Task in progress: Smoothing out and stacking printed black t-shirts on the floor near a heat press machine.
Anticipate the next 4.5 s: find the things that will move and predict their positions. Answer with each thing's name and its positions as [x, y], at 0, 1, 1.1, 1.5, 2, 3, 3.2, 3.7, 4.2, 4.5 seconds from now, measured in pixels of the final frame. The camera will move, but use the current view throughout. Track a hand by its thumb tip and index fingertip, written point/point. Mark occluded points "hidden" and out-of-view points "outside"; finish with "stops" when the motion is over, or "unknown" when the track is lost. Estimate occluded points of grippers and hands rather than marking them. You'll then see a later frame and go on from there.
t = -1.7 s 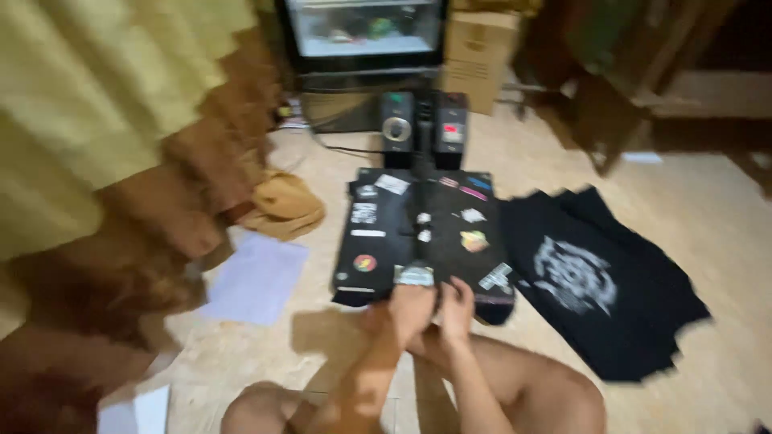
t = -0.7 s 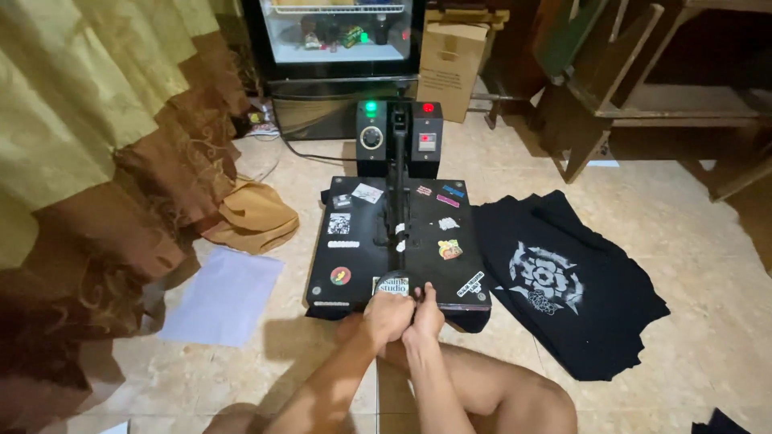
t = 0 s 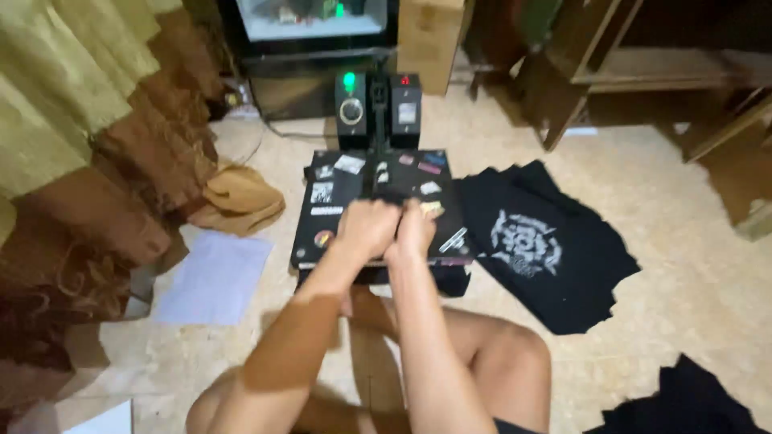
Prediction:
black heat press lid with stickers and handle: [381, 205] [380, 170] [378, 154] [374, 138] [376, 128] stops
plain black cover cloth: [440, 281] [440, 281] [440, 281] [440, 281] [374, 217] [379, 225] [375, 233] [386, 241] [491, 270] [558, 293]
left hand: [388, 194]/[386, 202] [387, 106]/[377, 47] [388, 118]/[379, 66] [411, 156]/[402, 107] [377, 275]/[380, 268] [305, 227]/[306, 242] [304, 245]/[307, 236] [303, 257]/[311, 255] [396, 259]/[388, 250] [469, 248]/[462, 235]
right hand: [408, 175]/[407, 179] [387, 44]/outside [392, 41]/outside [406, 82]/[413, 38] [404, 261]/[398, 259] [453, 228]/[455, 241] [455, 229]/[452, 242] [488, 245]/[474, 252] [635, 278]/[622, 271] [705, 360]/[694, 343]

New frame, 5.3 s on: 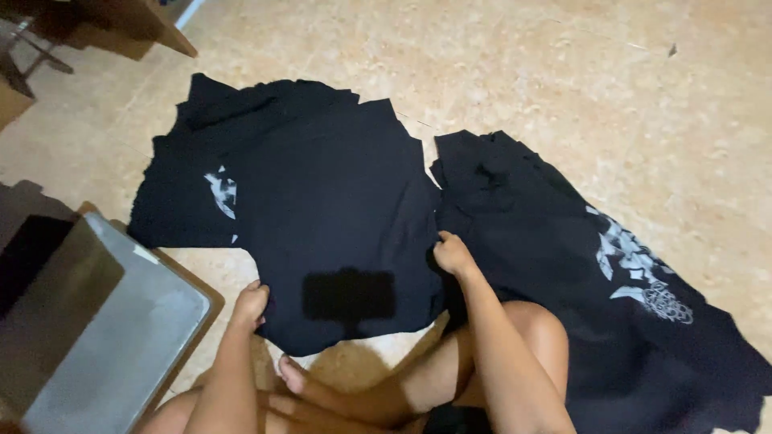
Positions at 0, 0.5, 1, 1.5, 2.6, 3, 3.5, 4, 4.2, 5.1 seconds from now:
plain black cover cloth: [344, 229] [337, 233] [336, 220] [336, 220] [336, 220] [336, 220] [336, 220] [336, 220] [336, 220] [351, 206]
left hand: [268, 289]/[266, 284] [275, 294]/[272, 280] [320, 307]/[325, 297] [327, 295]/[332, 289] [326, 298]/[330, 291] [325, 299]/[329, 291] [324, 300]/[328, 294] [306, 283]/[310, 276] [324, 274]/[327, 268] [327, 263]/[321, 249]
right hand: [434, 244]/[435, 236] [426, 233]/[429, 225] [367, 283]/[364, 278] [385, 270]/[381, 268] [386, 271]/[388, 270] [387, 271]/[388, 270] [387, 270]/[388, 269] [360, 243]/[369, 246] [330, 224]/[339, 223] [243, 160]/[236, 150]

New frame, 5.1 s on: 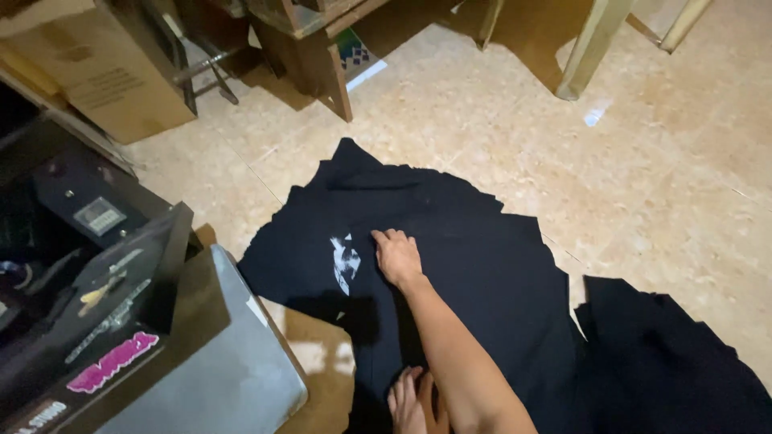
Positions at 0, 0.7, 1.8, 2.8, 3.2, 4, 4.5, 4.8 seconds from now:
plain black cover cloth: [470, 325] [467, 330] [459, 345] [473, 356] [471, 360] [472, 368] [474, 373] [477, 386]
left hand: [441, 396]/[435, 373] [437, 393]/[433, 369] [415, 317]/[420, 321] [425, 343]/[419, 343] [442, 337]/[439, 345] [447, 365]/[444, 358] [428, 372]/[414, 367] [447, 378]/[452, 354]
right hand: [379, 245]/[373, 231] [390, 257]/[388, 251] [423, 339]/[421, 328] [456, 326]/[456, 336] [446, 347]/[446, 361] [449, 365]/[468, 357] [455, 371]/[464, 364] [462, 380]/[466, 373]

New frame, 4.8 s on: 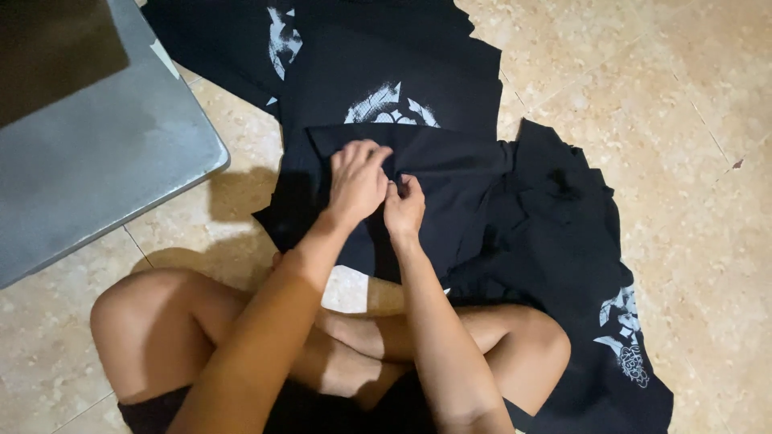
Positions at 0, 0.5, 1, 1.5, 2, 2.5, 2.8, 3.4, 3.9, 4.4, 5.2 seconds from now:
plain black cover cloth: [404, 193] [401, 197] [394, 202] [393, 204] [393, 208] [392, 213] [392, 222] [390, 236] [399, 250] [433, 250] [541, 273]
left hand: [380, 172]/[390, 151] [392, 180]/[396, 168] [385, 190]/[391, 172] [381, 191]/[384, 164] [378, 198]/[380, 183] [378, 202]/[382, 190] [378, 210]/[384, 189] [372, 218]/[377, 192] [385, 250]/[388, 215] [419, 191]/[430, 165] [548, 226]/[559, 194]
right hand: [392, 182]/[397, 179] [415, 188]/[426, 168] [396, 186]/[392, 165] [390, 194]/[395, 164] [389, 202]/[392, 179] [392, 206]/[393, 176] [392, 216]/[394, 197] [387, 223]/[397, 204] [392, 238]/[400, 217] [490, 201]/[498, 171] [607, 228]/[623, 200]

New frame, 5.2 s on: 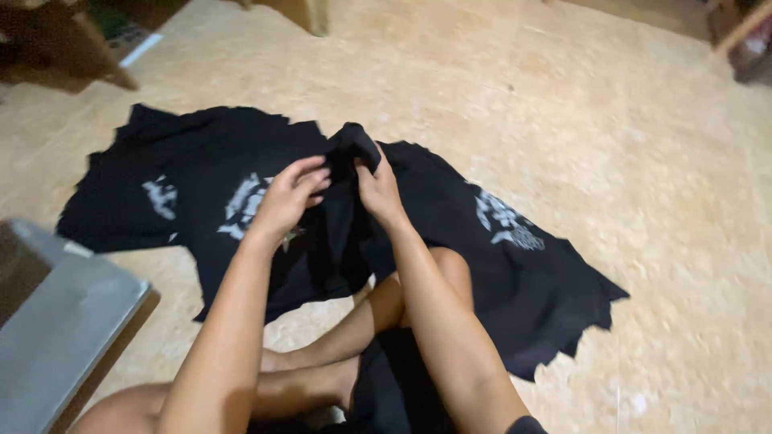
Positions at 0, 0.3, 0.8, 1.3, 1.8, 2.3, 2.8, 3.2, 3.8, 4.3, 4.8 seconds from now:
plain black cover cloth: [350, 205] [418, 189] [355, 259] [310, 317] [298, 313] stops
black t-shirt with white flower print: [256, 211] [256, 211] [256, 211] [256, 211] [256, 211] [274, 216] [257, 201] [266, 213] stops
left hand: [320, 175]/[322, 158] [328, 205]/[333, 197] [310, 230]/[300, 228] [261, 294]/[263, 283] [273, 289]/[265, 296] [227, 273]/[211, 285] [176, 249]/[192, 261] [226, 254]/[199, 248] [289, 262]/[284, 258] [254, 255]/[230, 243] [241, 255]/[214, 248]
right hand: [361, 157]/[357, 139] [448, 142]/[464, 123] [306, 249]/[311, 245] [292, 308]/[307, 303] [306, 258]/[318, 256] [348, 210]/[369, 211] [347, 177]/[351, 188] [341, 211]/[348, 194] [279, 249]/[276, 234] [298, 231]/[297, 211] [314, 223]/[311, 203]

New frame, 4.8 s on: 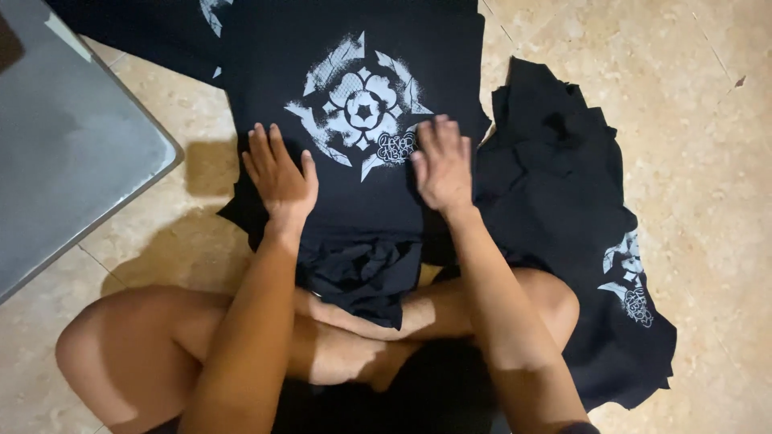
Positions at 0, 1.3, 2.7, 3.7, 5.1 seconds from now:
left hand: [307, 153]/[273, 126] [313, 161]/[266, 125] [337, 194]/[298, 150] [334, 196]/[310, 152] [338, 174]/[308, 134]
right hand: [414, 154]/[423, 123] [323, 205]/[323, 172] [389, 205]/[398, 168] [435, 145]/[454, 120] [391, 74]/[393, 43]

